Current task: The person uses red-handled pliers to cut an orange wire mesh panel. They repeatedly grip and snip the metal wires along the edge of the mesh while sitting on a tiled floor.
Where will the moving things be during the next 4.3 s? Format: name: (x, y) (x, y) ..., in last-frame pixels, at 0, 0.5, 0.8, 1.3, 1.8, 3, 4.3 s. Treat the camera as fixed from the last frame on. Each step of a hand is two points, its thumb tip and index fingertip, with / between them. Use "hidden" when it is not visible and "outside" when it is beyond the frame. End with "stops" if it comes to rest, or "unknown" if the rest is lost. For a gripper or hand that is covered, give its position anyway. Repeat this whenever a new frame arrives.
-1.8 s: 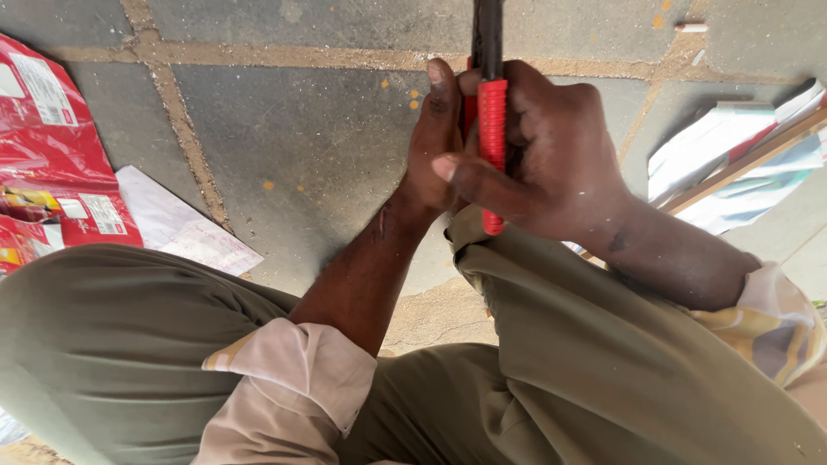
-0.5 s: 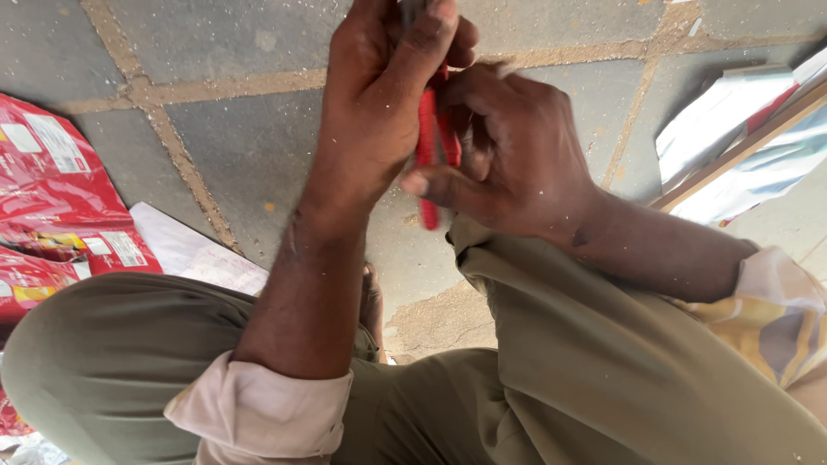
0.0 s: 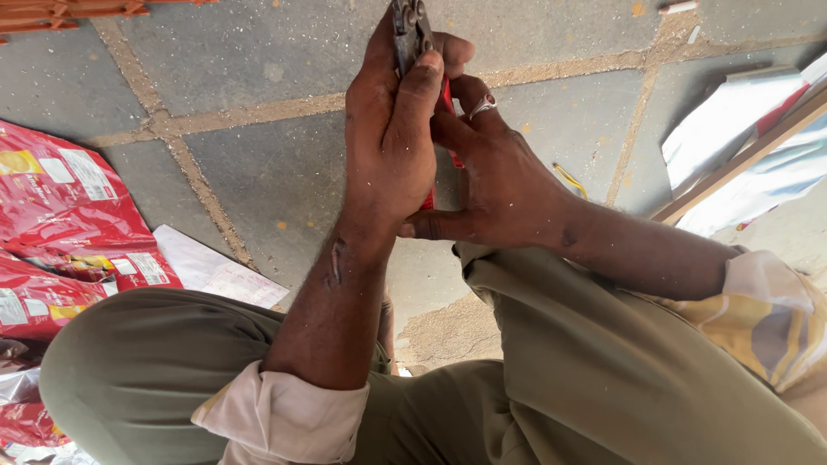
red-handled cutting pliers: (426, 84) (431, 83) (431, 84) (427, 84) (439, 83) (436, 100) (435, 102)
left hand: (421, 64)/(438, 38) (424, 59)/(437, 22) (424, 58)/(445, 36) (424, 44)/(443, 54) (475, 29)/(427, 22) (421, 114)/(443, 135) (438, 65)/(444, 62)
right hand: (409, 233)/(414, 112) (414, 228)/(408, 125) (413, 226)/(409, 123) (412, 219)/(465, 57) (434, 180)/(450, 92) (466, 178)/(455, 137) (433, 167)/(445, 103)

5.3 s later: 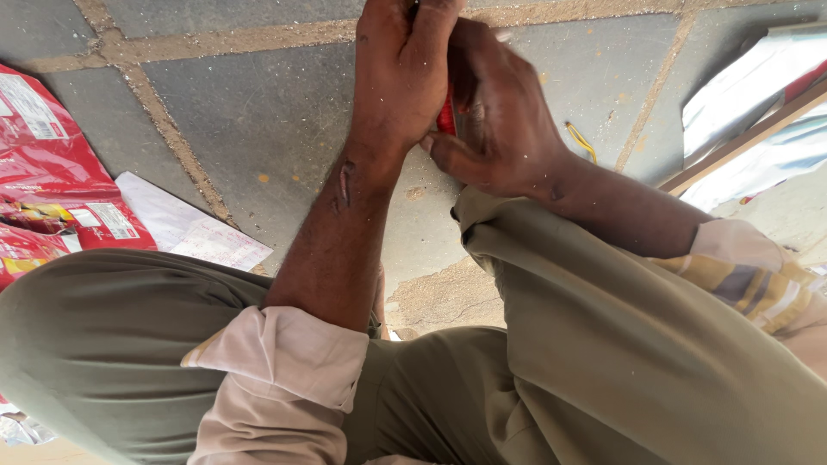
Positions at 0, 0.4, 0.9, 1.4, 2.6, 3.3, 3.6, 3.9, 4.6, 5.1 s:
red-handled cutting pliers: (437, 45) (447, 43) (437, 22) (457, 35) (449, 49) (447, 64) stops
left hand: outside/(448, 12) outside/(440, 9) outside (418, 18)/(455, 56) (442, 21)/(440, 21) (445, 72)/(439, 81) (449, 74)/(442, 82) (445, 71)/(436, 63) (443, 61)/(437, 58) (424, 46)/(444, 65)
right hand: (435, 134)/(458, 34) (438, 130)/(448, 33) (451, 101)/(466, 33) (461, 120)/(488, 116) (441, 136)/(444, 99) (481, 146)/(468, 130) (478, 154)/(466, 136) (477, 156)/(472, 142) (475, 144)/(465, 125) (468, 146)/(458, 128)

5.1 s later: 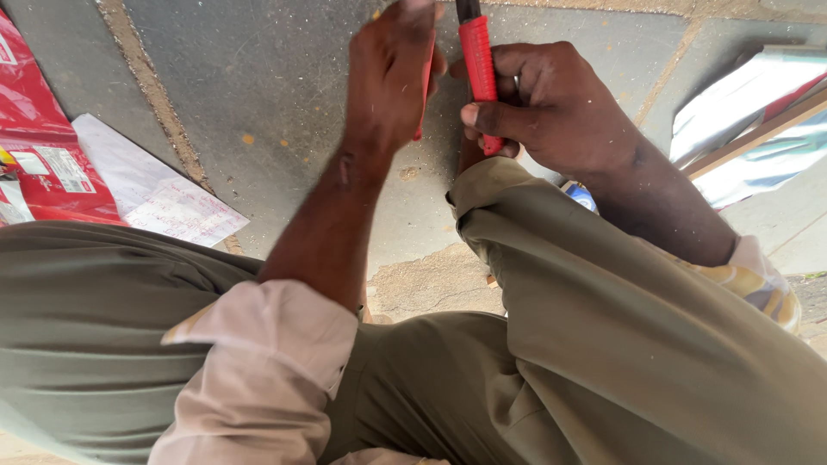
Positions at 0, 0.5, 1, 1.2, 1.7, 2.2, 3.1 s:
red-handled cutting pliers: (455, 32) (452, 44) (452, 41) (441, 29) (445, 51) (433, 44) (431, 61)
left hand: (433, 3)/(448, 30) (486, 36)/(437, 10) (463, 4)/(447, 12) outside/(429, 8) (426, 19)/(446, 48) (411, 7)/(450, 39) (451, 1)/(462, 13)
right hand: (471, 117)/(461, 98) (438, 146)/(401, 118) (427, 145)/(434, 116) (452, 130)/(458, 119) (429, 170)/(447, 152) (424, 169)/(436, 142) (401, 173)/(428, 153)

